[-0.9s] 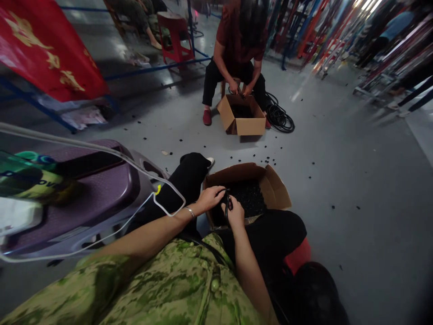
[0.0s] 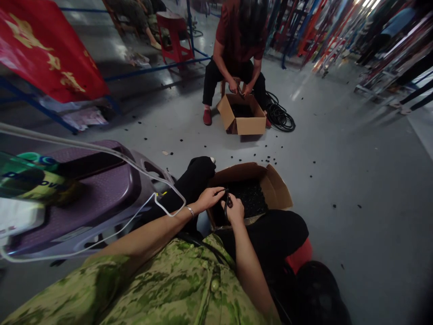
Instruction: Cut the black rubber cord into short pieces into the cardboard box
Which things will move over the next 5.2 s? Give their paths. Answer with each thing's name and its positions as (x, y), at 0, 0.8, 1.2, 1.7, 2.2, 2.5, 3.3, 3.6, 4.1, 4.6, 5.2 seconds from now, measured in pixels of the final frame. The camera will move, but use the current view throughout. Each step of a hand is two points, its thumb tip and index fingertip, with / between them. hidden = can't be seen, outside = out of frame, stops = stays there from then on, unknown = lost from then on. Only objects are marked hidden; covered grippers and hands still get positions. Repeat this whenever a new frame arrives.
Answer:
right hand: (223, 202)/(227, 194) (224, 205)/(226, 202) (223, 204)/(226, 198) (225, 205)/(227, 203) (224, 205)/(227, 201) (221, 204)/(226, 200) (224, 205)/(227, 202) (222, 204)/(226, 195) (222, 203)/(226, 195) (224, 203)/(227, 196) (224, 204)/(226, 200)

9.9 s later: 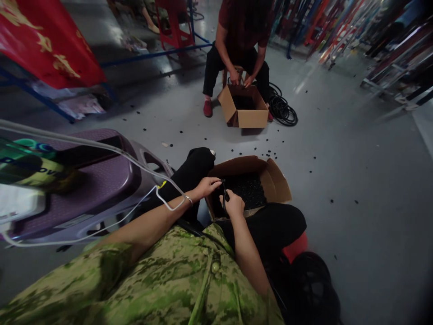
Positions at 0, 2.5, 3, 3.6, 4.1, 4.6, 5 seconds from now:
right hand: (221, 196)/(224, 193) (219, 195)/(219, 200) (217, 193)/(217, 199) (216, 196)/(220, 191) (220, 199)/(224, 191) (221, 198)/(227, 192) (220, 195)/(223, 197)

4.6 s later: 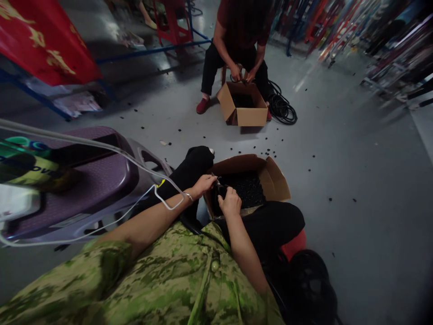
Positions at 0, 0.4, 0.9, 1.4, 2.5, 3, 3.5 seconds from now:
right hand: (220, 196)/(226, 191) (219, 193)/(222, 195) (219, 193)/(221, 195) (216, 194)/(221, 196) (217, 193)/(221, 197) (217, 192)/(222, 199) (216, 197)/(221, 202)

